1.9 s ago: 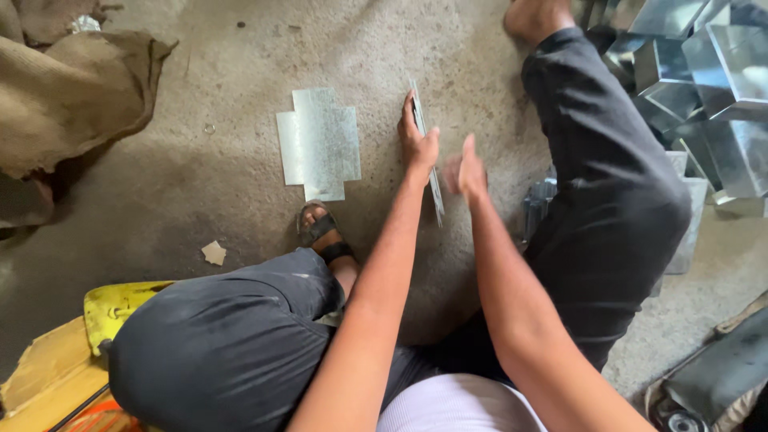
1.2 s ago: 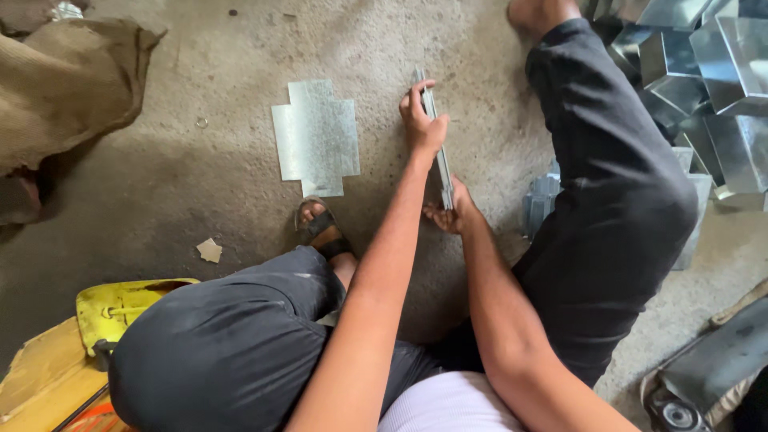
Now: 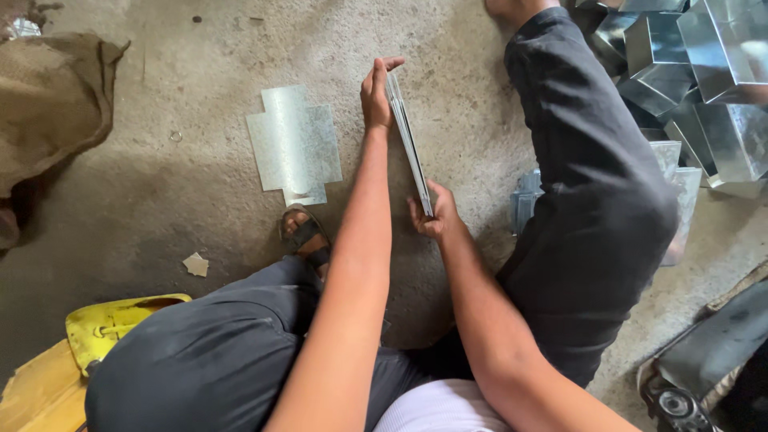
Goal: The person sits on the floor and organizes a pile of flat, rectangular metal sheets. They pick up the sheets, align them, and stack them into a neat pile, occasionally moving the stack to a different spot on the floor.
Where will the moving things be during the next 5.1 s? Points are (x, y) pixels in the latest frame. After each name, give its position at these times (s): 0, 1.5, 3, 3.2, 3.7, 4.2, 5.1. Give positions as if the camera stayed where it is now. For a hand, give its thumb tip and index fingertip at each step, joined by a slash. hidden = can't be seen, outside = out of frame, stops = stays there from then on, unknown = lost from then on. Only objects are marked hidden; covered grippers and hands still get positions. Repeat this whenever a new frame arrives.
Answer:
stack of notched metal sheets: (409, 144) (401, 138) (398, 140) (392, 143) (572, 149) (738, 297) (657, 202)
left hand: (378, 62)/(400, 64) (386, 55)/(390, 68) (383, 58)/(381, 71) (369, 59)/(371, 71) (506, 330)/(550, 207) (743, 193)/(676, 181) (612, 227)/(592, 159)
right hand: (430, 179)/(420, 193) (417, 167)/(409, 177) (418, 171)/(417, 192) (418, 169)/(410, 180) (631, 167)/(604, 156) outside outside

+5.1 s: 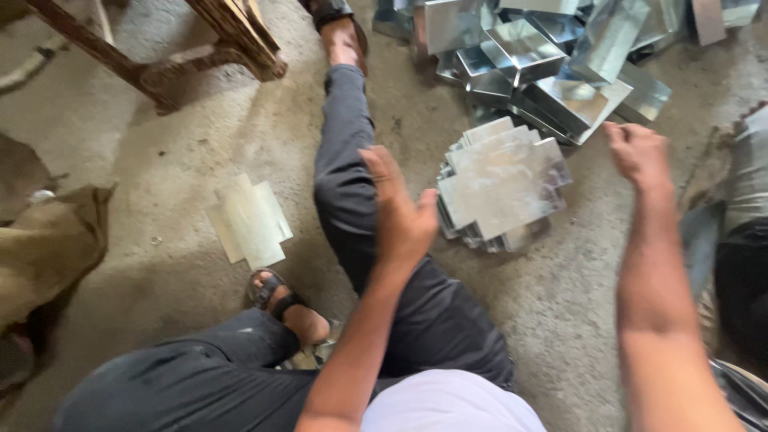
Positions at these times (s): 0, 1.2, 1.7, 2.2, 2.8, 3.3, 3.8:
flat cross-shaped metal sheet: (248, 221) (257, 217) (259, 222) (267, 220) (265, 160) (499, 119) (525, 188)
left hand: (432, 192)/(373, 148) (252, 178)/(235, 162) (258, 189)/(233, 171) (259, 177)/(243, 164) (220, 97)/(210, 85) (260, 198)/(272, 197) (297, 228)/(285, 216)
right hand: (607, 124)/(615, 127) (306, 264)/(291, 240) (295, 249)/(289, 234) (301, 255)/(292, 234) (282, 161)/(287, 175) (576, 145)/(575, 142) (654, 322)/(648, 330)

